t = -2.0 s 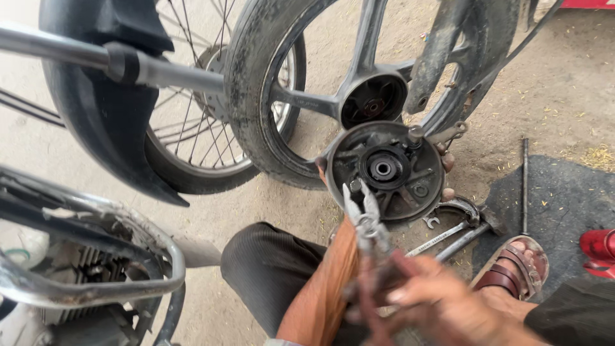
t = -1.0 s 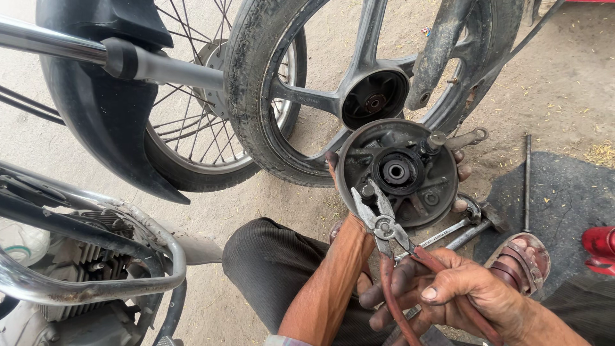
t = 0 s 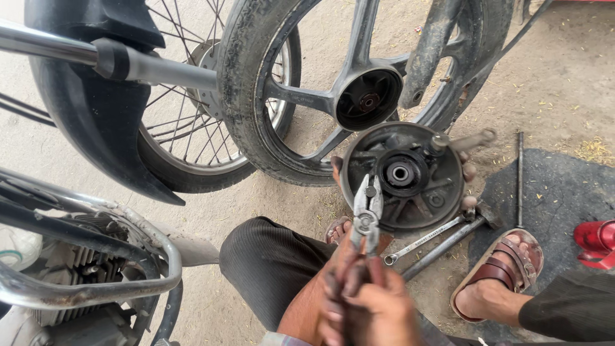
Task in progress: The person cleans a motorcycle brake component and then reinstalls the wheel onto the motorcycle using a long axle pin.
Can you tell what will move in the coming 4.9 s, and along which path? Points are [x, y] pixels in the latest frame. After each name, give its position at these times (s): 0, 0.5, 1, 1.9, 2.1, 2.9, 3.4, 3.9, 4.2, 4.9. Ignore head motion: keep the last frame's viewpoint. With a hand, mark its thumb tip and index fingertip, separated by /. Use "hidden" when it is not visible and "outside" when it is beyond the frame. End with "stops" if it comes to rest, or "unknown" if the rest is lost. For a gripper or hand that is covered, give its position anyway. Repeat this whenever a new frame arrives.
round brake backing plate: [402, 176] [392, 169] [374, 164] [359, 161] [365, 168] [369, 172] [375, 179] [376, 184] [382, 185] [394, 193]
red-handled pliers: [363, 240] [359, 232] [350, 270] [421, 247] [426, 272] [360, 261] [367, 271] [365, 271] [362, 272] [388, 279]
left hand: [361, 210]/[367, 178] [348, 185]/[366, 172] [335, 171]/[365, 155] [300, 162]/[344, 139] [326, 165]/[366, 148] [346, 175]/[371, 166] [357, 171]/[375, 164] [355, 198]/[366, 195] [359, 202]/[367, 200] [352, 172]/[363, 158]
right hand: [357, 299]/[355, 285] [352, 288]/[347, 266] [380, 338]/[327, 306] [428, 284]/[418, 267] [440, 323]/[416, 289] [390, 323]/[345, 296] [396, 322]/[364, 308] [387, 321]/[348, 301] [376, 316]/[353, 315] [413, 323]/[404, 325]

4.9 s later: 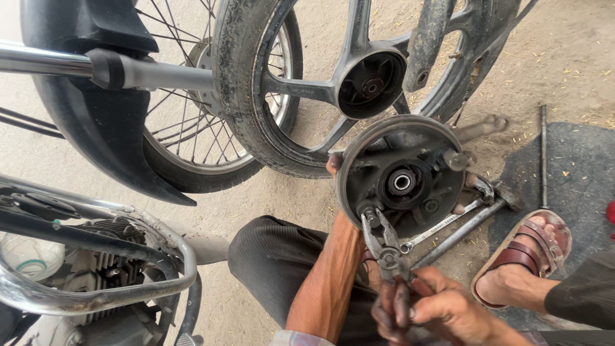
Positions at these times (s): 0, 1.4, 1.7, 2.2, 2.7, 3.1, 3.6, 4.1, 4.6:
round brake backing plate: [401, 180] [407, 179] [415, 187] [417, 191] [413, 191] [402, 168] [385, 156] [391, 155] [376, 157]
red-handled pliers: [394, 271] [477, 301] [456, 289] [453, 288] [455, 286] [453, 288] [442, 247] [439, 241] [431, 226]
left hand: [356, 160]/[368, 144] [371, 204]/[425, 129] [388, 215]/[439, 141] [397, 215]/[446, 144] [397, 212]/[444, 145] [395, 173]/[417, 120] [394, 172]/[364, 102] [414, 190]/[368, 106] [386, 161]/[346, 108]
right hand: [420, 315]/[411, 317] [557, 344]/[483, 310] [525, 345]/[457, 297] [516, 341]/[454, 304] [503, 341]/[478, 333] [487, 341]/[465, 311] [446, 294]/[450, 282] [436, 281]/[444, 278] [431, 264]/[435, 254]

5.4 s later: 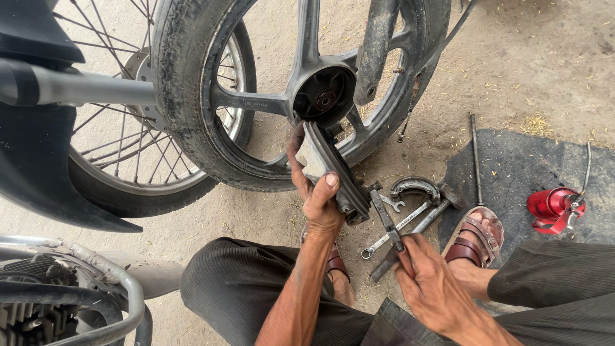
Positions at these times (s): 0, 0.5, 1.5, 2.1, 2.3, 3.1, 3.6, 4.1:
round brake backing plate: [334, 171] [332, 176] [353, 165] [390, 185] [391, 176] [381, 173] [374, 194] [389, 183]
red-handled pliers: [394, 233] [402, 216] [412, 188] [467, 152] stops
pair of curved brake shoes: [416, 187] [416, 187] [416, 187] hidden hidden [401, 181] [400, 184] [438, 154]
left hand: [335, 179]/[303, 127] [298, 161]/[325, 148] [287, 145]/[307, 138] [321, 156]/[351, 157] [326, 145]/[356, 152] [343, 176]/[343, 178] [350, 196]/[347, 198] [373, 176]/[358, 163]
right hand: [400, 266]/[403, 250] [407, 247]/[403, 228] [416, 201]/[409, 211] [411, 164]/[391, 168] [407, 166]/[400, 165] [412, 172]/[415, 171] [415, 188]/[418, 173] [436, 163]/[455, 152]

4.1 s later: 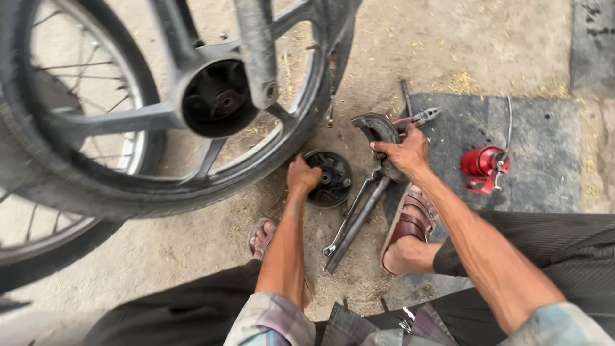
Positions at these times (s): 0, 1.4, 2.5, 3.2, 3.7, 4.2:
pair of curved brake shoes: [378, 133] [309, 178] [273, 158] [295, 162] [323, 189] [339, 185]
left hand: [317, 165]/[299, 153] [294, 165]/[308, 168] [265, 175]/[257, 156] [288, 167]/[289, 160] [299, 155]/[319, 171] [324, 154]/[334, 165]
right hand: [376, 145]/[394, 128] [332, 161]/[321, 163] [330, 193]/[332, 176] [347, 151]/[323, 162] [345, 163]/[326, 159] [336, 162]/[335, 167]

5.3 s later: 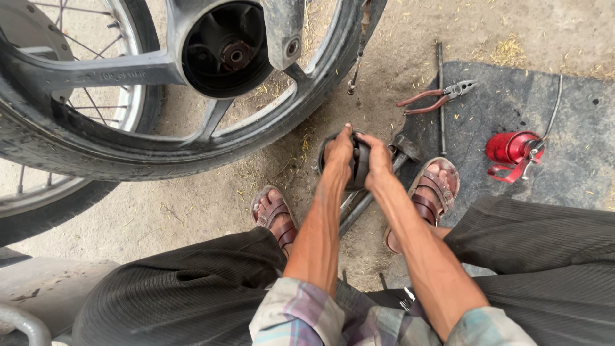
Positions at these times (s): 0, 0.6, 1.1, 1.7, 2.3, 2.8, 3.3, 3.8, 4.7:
round brake backing plate: [336, 161] [336, 161] [336, 161] [350, 162] [353, 162] [353, 165] [349, 167] [346, 162] [294, 163]
pair of curved brake shoes: [357, 161] [352, 164] [350, 159] [352, 161] [354, 161] [354, 165] [351, 168] [349, 159] [294, 161]
left hand: [347, 128]/[354, 147] [336, 133]/[344, 158] [336, 134]/[347, 156] [364, 154]/[330, 145] [339, 168]/[335, 157] [336, 170]/[325, 170] [339, 168]/[320, 159] [322, 154]/[300, 129] [259, 144]/[276, 138]
right hand: [363, 137]/[361, 139] [350, 140]/[353, 144] [349, 142]/[352, 137] [370, 164]/[376, 139] [379, 155]/[388, 144] [378, 160]/[381, 152] [374, 163]/[379, 157] [383, 142]/[383, 121] [372, 181]/[367, 172]

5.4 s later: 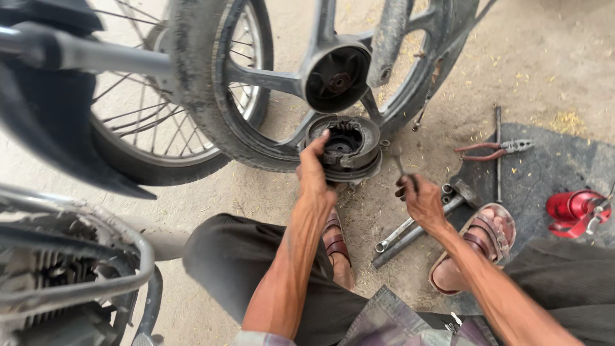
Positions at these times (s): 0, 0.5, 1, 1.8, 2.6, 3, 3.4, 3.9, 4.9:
round brake backing plate: [343, 151] [334, 150] [331, 149] [332, 149] [348, 144] [352, 161] [387, 183] [395, 185] [404, 186]
pair of curved brake shoes: [344, 141] [337, 141] [333, 140] [336, 140] [353, 140] [359, 159] [387, 183] [393, 184] [404, 186]
small open-end wrench: [401, 170] [370, 183] [361, 183] [365, 188] [436, 155] [438, 138] hidden hidden hidden
left hand: [324, 138]/[329, 142] [326, 137]/[326, 144] [330, 138]/[290, 167] [328, 148]/[293, 157] [332, 140]/[307, 137] [343, 164]/[320, 139] [355, 178]/[354, 157] [368, 151]/[373, 146] [346, 139]/[377, 140]
right hand: [399, 180]/[401, 184] [386, 200]/[393, 187] [381, 199]/[384, 193] [372, 205]/[378, 196] [420, 182]/[420, 186] [422, 150]/[426, 164] [443, 150]/[425, 162] [454, 167]/[388, 170] [460, 162]/[424, 183]

